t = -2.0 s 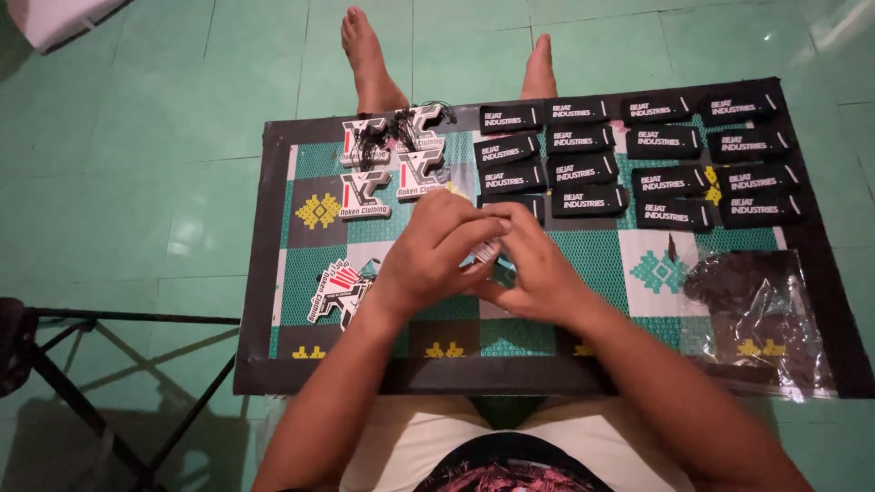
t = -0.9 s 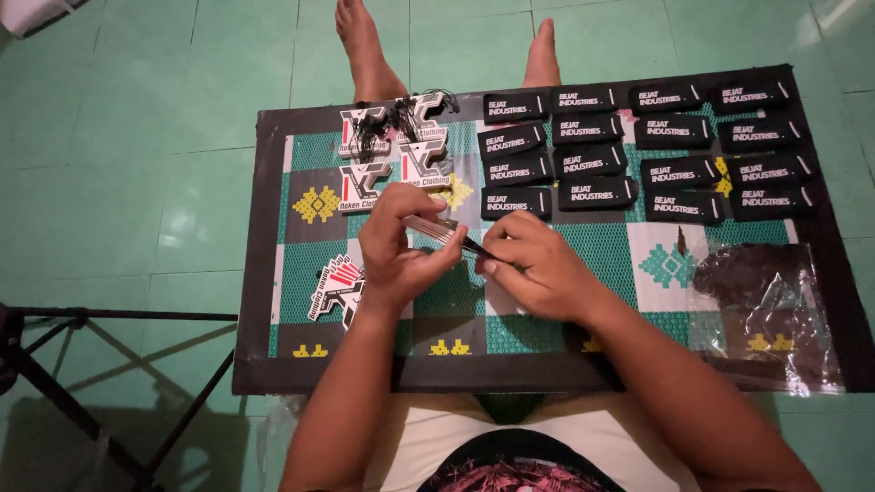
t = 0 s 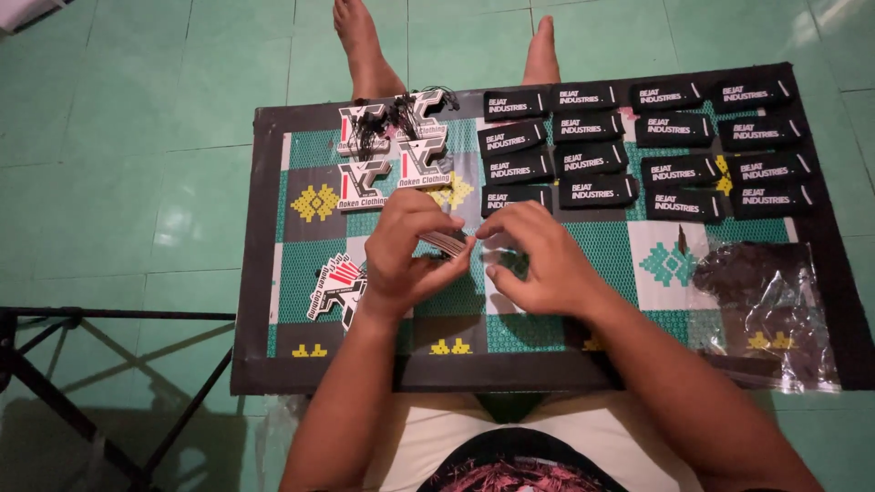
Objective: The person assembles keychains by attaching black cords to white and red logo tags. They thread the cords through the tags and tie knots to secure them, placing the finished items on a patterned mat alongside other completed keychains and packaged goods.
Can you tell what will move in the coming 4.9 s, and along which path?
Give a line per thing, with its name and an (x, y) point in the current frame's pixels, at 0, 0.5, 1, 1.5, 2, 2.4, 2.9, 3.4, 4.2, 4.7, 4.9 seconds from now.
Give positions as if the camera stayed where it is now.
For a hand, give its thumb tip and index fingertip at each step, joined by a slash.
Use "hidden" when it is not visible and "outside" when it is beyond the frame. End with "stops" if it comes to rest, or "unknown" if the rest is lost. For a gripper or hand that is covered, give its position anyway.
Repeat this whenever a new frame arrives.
stack of white and red logo tags with black cords: (442, 242) (433, 233) (434, 231) (424, 226) (425, 226) (425, 225) (429, 232) (432, 239) (462, 239) (484, 232) (500, 241)
left hand: (474, 234)/(459, 222) (469, 237)/(448, 208) (466, 238)/(445, 204) (456, 229)/(430, 196) (458, 230)/(432, 196) (458, 227)/(432, 192) (461, 226)/(446, 221) (458, 228)/(447, 226) (474, 219)/(464, 230) (521, 245)/(497, 249) (528, 238)/(512, 255)
right hand: (490, 269)/(482, 242) (489, 298)/(468, 280) (484, 304)/(452, 281) (504, 280)/(467, 291) (508, 260)/(474, 288) (504, 260)/(487, 290) (497, 255)/(497, 291) (473, 270)/(488, 279) (481, 281)/(484, 283) (469, 275)/(491, 217) (481, 258)/(490, 235)

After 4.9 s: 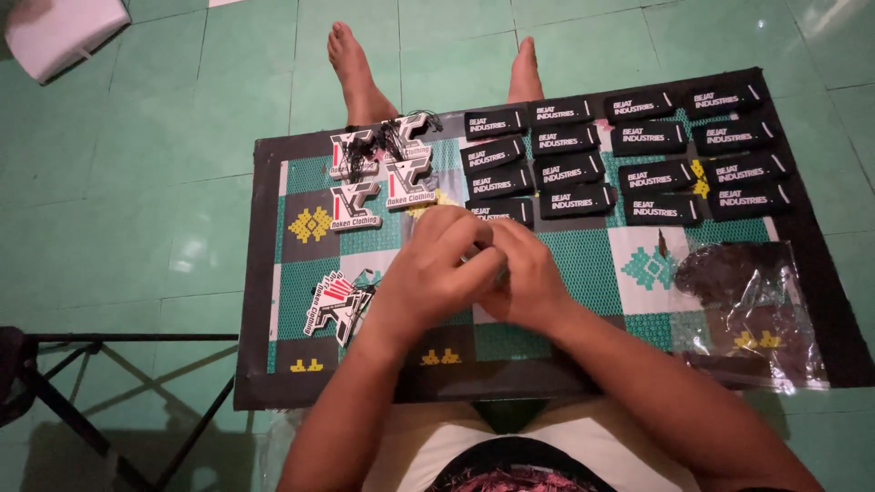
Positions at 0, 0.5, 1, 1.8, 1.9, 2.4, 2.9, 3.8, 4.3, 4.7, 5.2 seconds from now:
stack of white and red logo tags with black cords: (474, 251) (430, 234) (457, 249) (465, 234) (468, 235) (469, 239) (464, 247) (459, 240) (448, 249) stops
left hand: (495, 247)/(482, 264) (448, 223)/(441, 223) (460, 219)/(453, 218) (478, 283)/(468, 202) (480, 277)/(471, 204) (476, 273)/(467, 208) (475, 276)/(467, 218) (438, 238)/(446, 220) (427, 226)/(439, 232) (438, 230)/(438, 232) (436, 231)/(437, 246)
right hand: (462, 269)/(469, 246) (474, 253)/(477, 267) (494, 239)/(489, 274) (528, 204)/(509, 223) (532, 200)/(522, 229) (530, 199)/(525, 229) (526, 200)/(504, 227) (526, 205)/(529, 236) (499, 227)/(509, 259) (498, 231)/(509, 265) (495, 240)/(508, 275)

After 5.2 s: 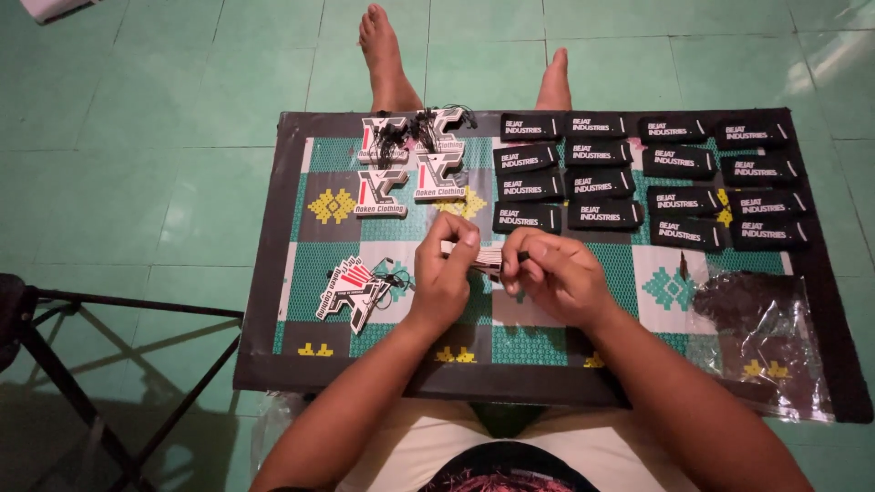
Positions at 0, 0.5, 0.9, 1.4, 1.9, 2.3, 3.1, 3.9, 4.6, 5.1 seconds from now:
stack of white and red logo tags with black cords: (481, 257) (481, 256) (469, 250) (474, 251) (488, 262) (481, 262) (461, 255) (461, 255) (467, 249) (477, 248)
left hand: (472, 231)/(470, 246) (467, 233)/(468, 249) (454, 229)/(455, 246) (468, 233)/(460, 246) (488, 250)/(472, 258) (474, 241)/(465, 257) (452, 228)/(445, 249) (456, 228)/(452, 247) (459, 252)/(466, 236) (463, 246)/(476, 229)
right hand: (532, 247)/(539, 283) (532, 245)/(536, 283) (522, 242)/(524, 269) (500, 269)/(501, 214) (481, 275)/(517, 191) (460, 290)/(485, 213) (480, 270)/(478, 247) (487, 272)/(483, 271) (503, 260)/(496, 271) (510, 252)/(510, 275)

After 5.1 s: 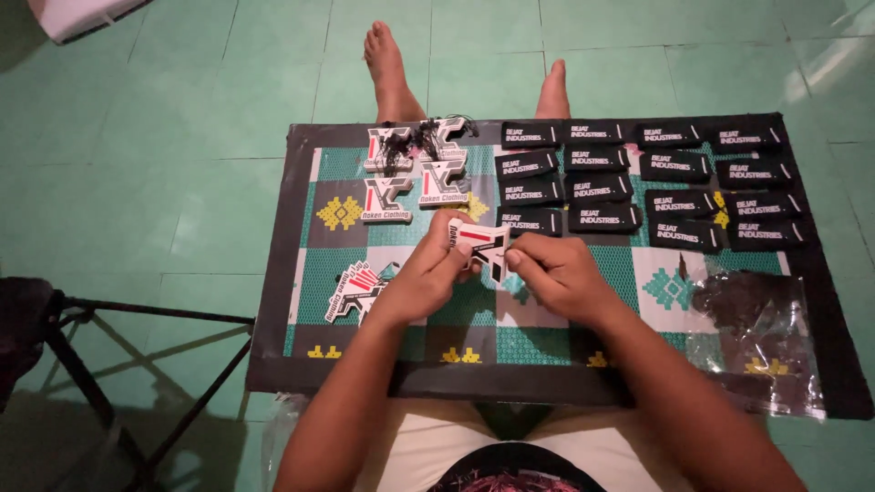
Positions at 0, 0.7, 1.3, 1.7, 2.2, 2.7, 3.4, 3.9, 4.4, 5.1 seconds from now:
stack of white and red logo tags with black cords: (480, 246) (393, 221) (321, 149) (329, 150) (334, 151) (336, 151) stops
left hand: (467, 244)/(479, 228) (383, 239)/(378, 211) (308, 157)/(292, 153) (320, 159)/(303, 156) (324, 160)/(304, 154) (347, 164)/(290, 143) (333, 180)/(299, 150) (326, 172)/(310, 149) stops
right hand: (511, 249)/(512, 271) (427, 206)/(439, 229) (324, 111)/(339, 116) (323, 119)/(342, 117) (336, 125)/(354, 123) (350, 126)/(353, 54) (341, 127)/(349, 129) (342, 124)/(350, 122) stops

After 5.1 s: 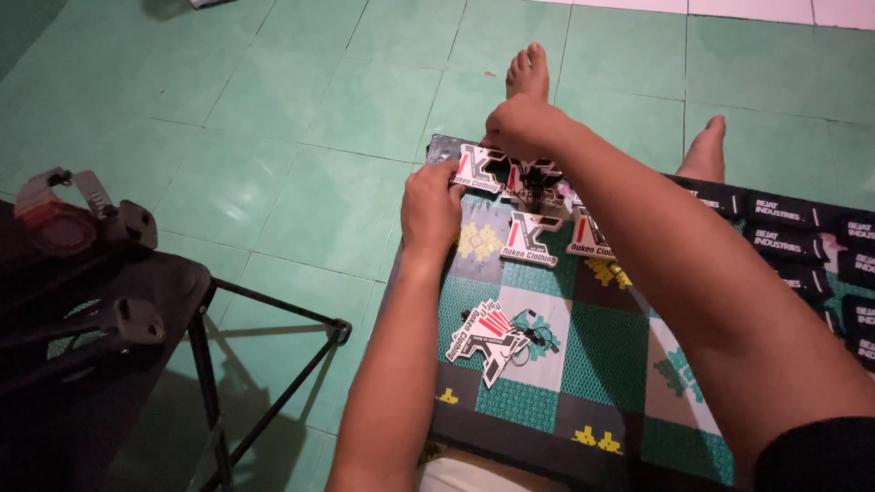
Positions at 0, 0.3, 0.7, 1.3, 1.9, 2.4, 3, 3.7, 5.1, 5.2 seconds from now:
right hand: (483, 141)/(490, 142) (483, 135)/(505, 90) (478, 140)/(484, 141) (483, 127)/(503, 104) (468, 191)/(497, 126) (479, 192)/(478, 138) (486, 188)/(482, 139) (566, 172)/(499, 169) (562, 183)/(517, 168) (564, 182)/(519, 167)

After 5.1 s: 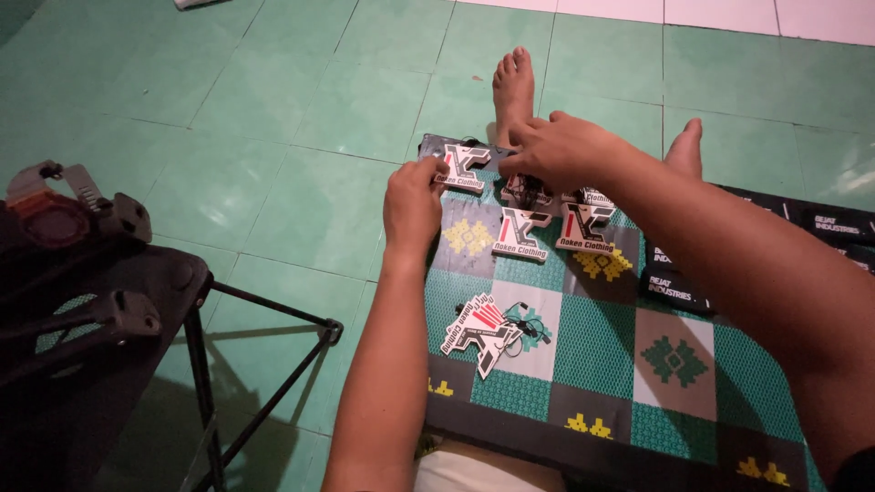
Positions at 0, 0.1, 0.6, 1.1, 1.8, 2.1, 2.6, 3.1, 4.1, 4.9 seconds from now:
right hand: (550, 185)/(506, 171) (552, 185)/(508, 170) (515, 164)/(480, 133) (504, 147)/(478, 132) (484, 137)/(469, 87) (494, 151)/(468, 123) (492, 160)/(480, 128) (486, 157)/(468, 119) (484, 188)/(478, 161) (484, 188)/(474, 162)

